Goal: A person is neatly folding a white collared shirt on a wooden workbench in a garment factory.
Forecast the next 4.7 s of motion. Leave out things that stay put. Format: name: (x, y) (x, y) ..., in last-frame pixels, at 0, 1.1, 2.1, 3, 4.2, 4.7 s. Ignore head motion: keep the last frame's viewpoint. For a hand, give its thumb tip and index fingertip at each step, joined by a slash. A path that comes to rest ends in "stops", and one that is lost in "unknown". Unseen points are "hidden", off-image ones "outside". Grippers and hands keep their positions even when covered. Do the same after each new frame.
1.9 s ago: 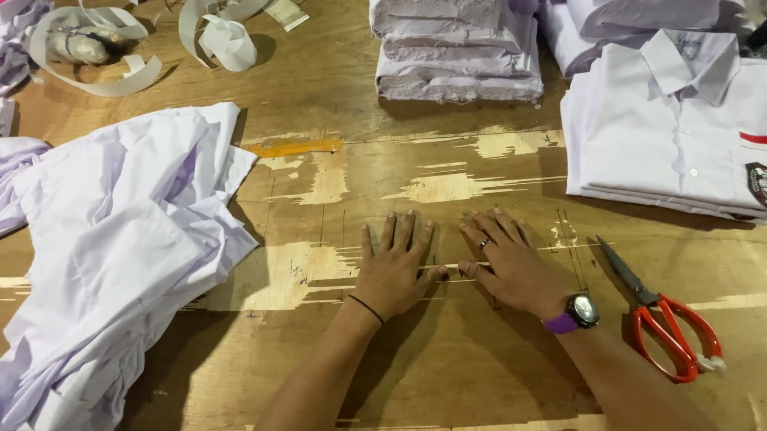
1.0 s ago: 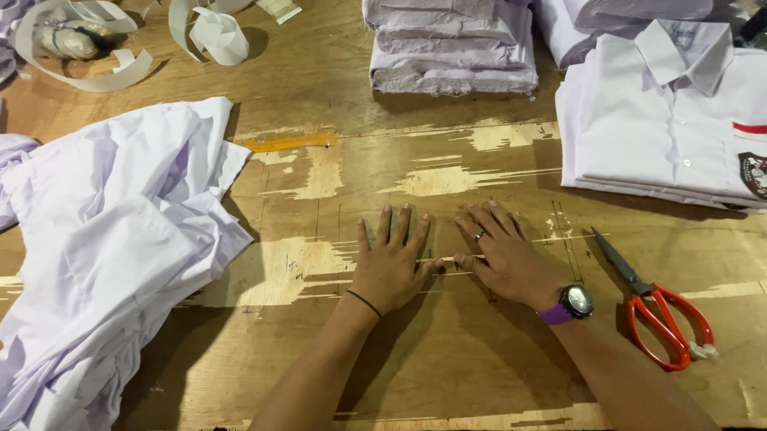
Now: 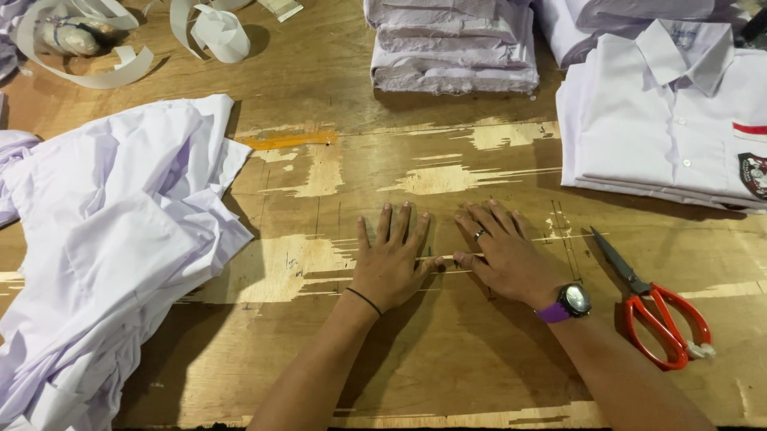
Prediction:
white collared shirt with pocket badge: (120, 237) (120, 237) (94, 238) (201, 269) (371, 280) (426, 292)
left hand: (442, 259)/(427, 216) (126, 337)/(105, 318) (103, 379)/(101, 332) (103, 387)/(143, 313) outside/(365, 391) (350, 289)/(333, 228)
right hand: (452, 253)/(458, 219) (166, 288)/(142, 276) (115, 308)/(80, 313) (397, 309)/(377, 307) (520, 390)/(495, 370) (552, 382)/(529, 350)

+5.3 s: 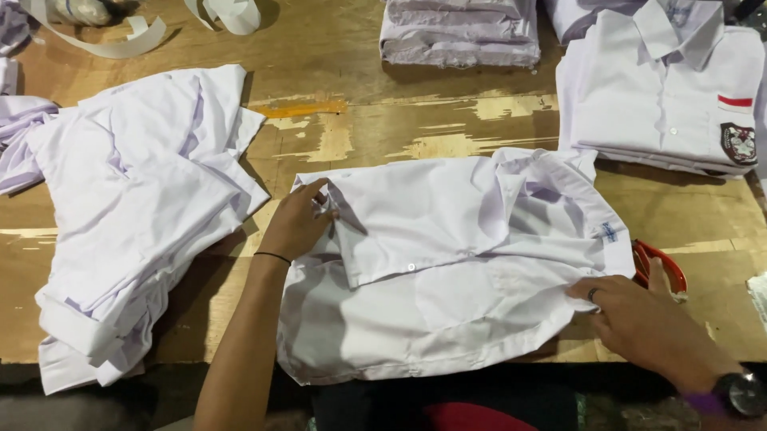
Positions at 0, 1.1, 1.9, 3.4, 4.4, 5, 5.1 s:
white collared shirt with pocket badge: (443, 263) (442, 241) (437, 236) (447, 240) (433, 243) (436, 239) (441, 236)
left hand: (335, 209)/(328, 181) (275, 133)/(294, 127) (255, 155)/(245, 128) (295, 135)/(279, 116) (294, 177)/(258, 161) (294, 209)/(268, 175) (291, 208)/(268, 180)
right hand: (598, 312)/(571, 292) (612, 119)/(616, 127) (593, 125)/(587, 125) (523, 118)/(517, 102) (569, 204)/(625, 170) (602, 168)/(600, 147) (607, 163)/(609, 151)

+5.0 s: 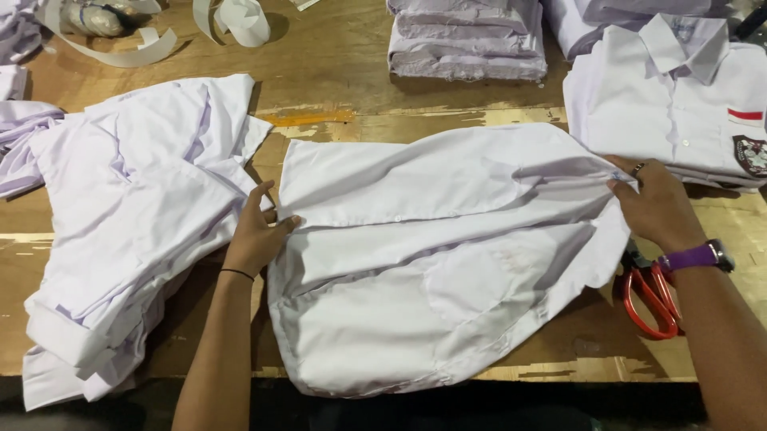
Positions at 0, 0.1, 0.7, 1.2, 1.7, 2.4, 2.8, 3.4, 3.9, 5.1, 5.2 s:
white collared shirt with pocket badge: (443, 251) (449, 249) (445, 256) (448, 253) (439, 252) (445, 249) (452, 247) (450, 249) (461, 269) (455, 252) (452, 249)
left hand: (300, 217)/(273, 183) (296, 216)/(274, 188) (299, 212)/(291, 203) (309, 138)/(287, 124) (289, 135)/(288, 137) (303, 158)/(286, 132) (390, 406)/(383, 344) (372, 394)/(381, 365) (353, 398)/(373, 394) (305, 268)/(307, 277) (294, 255)/(298, 262)
right hand: (615, 180)/(611, 159) (619, 175)/(620, 163) (603, 180)/(587, 164) (602, 151)/(579, 158) (524, 128)/(522, 124) (586, 178)/(583, 156) (569, 340)/(565, 293) (592, 326)/(587, 313) (635, 328)/(624, 314) (624, 287)/(620, 257) (627, 257)/(630, 244)

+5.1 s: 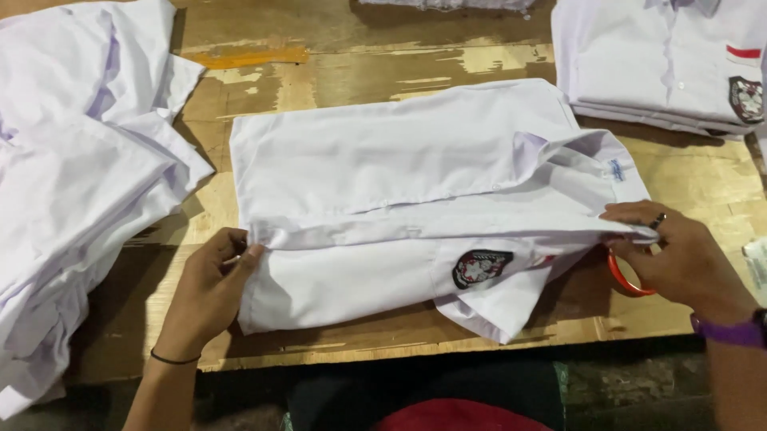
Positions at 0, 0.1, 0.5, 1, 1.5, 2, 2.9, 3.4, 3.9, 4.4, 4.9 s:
left hand: (260, 246)/(263, 255) (244, 232)/(250, 238) (241, 231)/(239, 237) (241, 227)/(238, 235) (248, 234)/(244, 270) (254, 199)/(239, 191) (205, 128)/(199, 117) (265, 200)/(216, 145) (272, 205)/(222, 146) (249, 178)/(202, 161) (251, 189)/(226, 174)
right hand: (609, 248)/(607, 215) (616, 217)/(620, 202) (553, 301)/(568, 288) (514, 334)/(519, 319) (650, 397)/(623, 382) (546, 190)/(554, 130) (590, 122)/(579, 112) (553, 225)/(559, 194) (559, 183)/(557, 176) (547, 169)/(553, 162) (538, 136)/(532, 137)

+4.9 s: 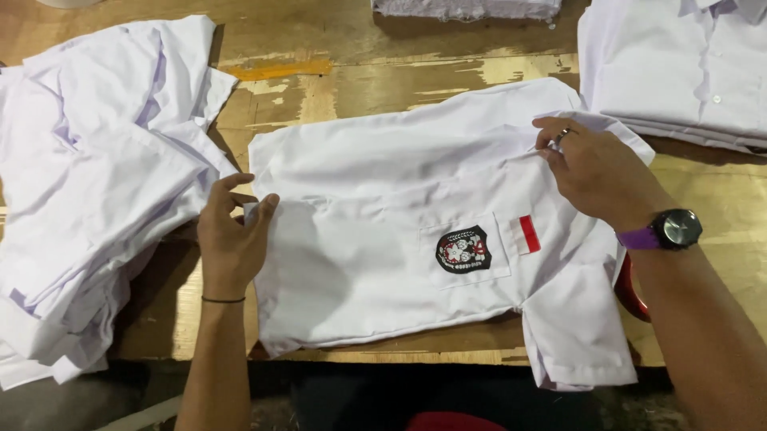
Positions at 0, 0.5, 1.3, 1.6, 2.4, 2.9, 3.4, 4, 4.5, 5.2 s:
white collared shirt with pocket badge: (437, 215) (443, 214) (438, 210) (433, 215) (439, 214) (434, 211) (435, 215) (441, 220) (446, 216) (415, 225)
left hand: (272, 196)/(251, 181) (273, 181)/(257, 188) (240, 128)/(239, 139) (255, 133)/(231, 114) (325, 210)/(323, 205) (343, 235)/(330, 187) (366, 291)/(344, 249) (473, 250)/(444, 209) (305, 264)/(278, 233) (313, 283)/(289, 242)
right hand: (552, 151)/(547, 151) (531, 183)/(544, 169) (544, 82)/(549, 87) (542, 94)/(557, 110) (512, 185)/(515, 169) (521, 190)/(531, 152) (453, 286)/(453, 236) (463, 288)/(463, 235) (455, 288)/(462, 234) (575, 374)/(585, 375)

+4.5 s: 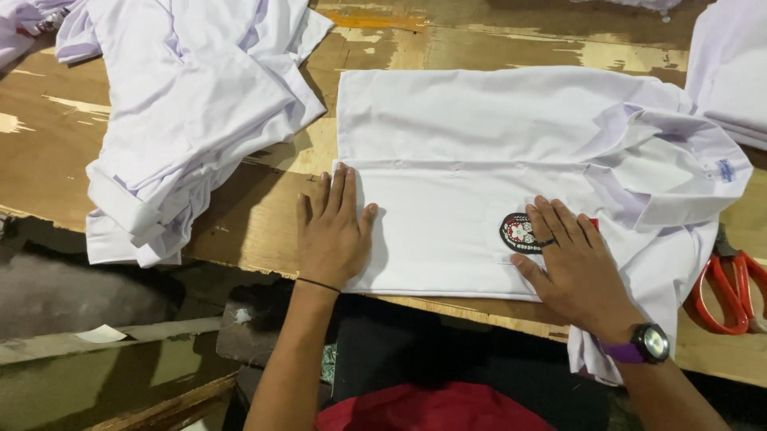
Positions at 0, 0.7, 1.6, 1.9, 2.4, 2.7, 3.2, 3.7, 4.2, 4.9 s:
white collared shirt with pocket badge: (521, 186) (488, 188) (510, 191) (505, 190) (499, 192) (496, 190) (520, 193) (509, 194) (494, 188) (513, 190)
left hand: (374, 205)/(351, 173) (381, 223)/(361, 182) (551, 351)/(579, 338) (512, 336)/(544, 325) (502, 360)/(539, 330) (482, 356)/(533, 333) (540, 389)/(568, 350) (550, 404)/(596, 375) (571, 418)/(594, 392) (503, 214)/(498, 161)
right hand: (513, 259)/(528, 209) (621, 363)/(629, 367) (586, 369)/(636, 350) (584, 393)/(642, 381) (616, 395)/(630, 386) (570, 419)/(605, 371) (671, 277)/(689, 233) (639, 183)/(637, 179) (650, 179)/(650, 182) (642, 217)/(652, 199)

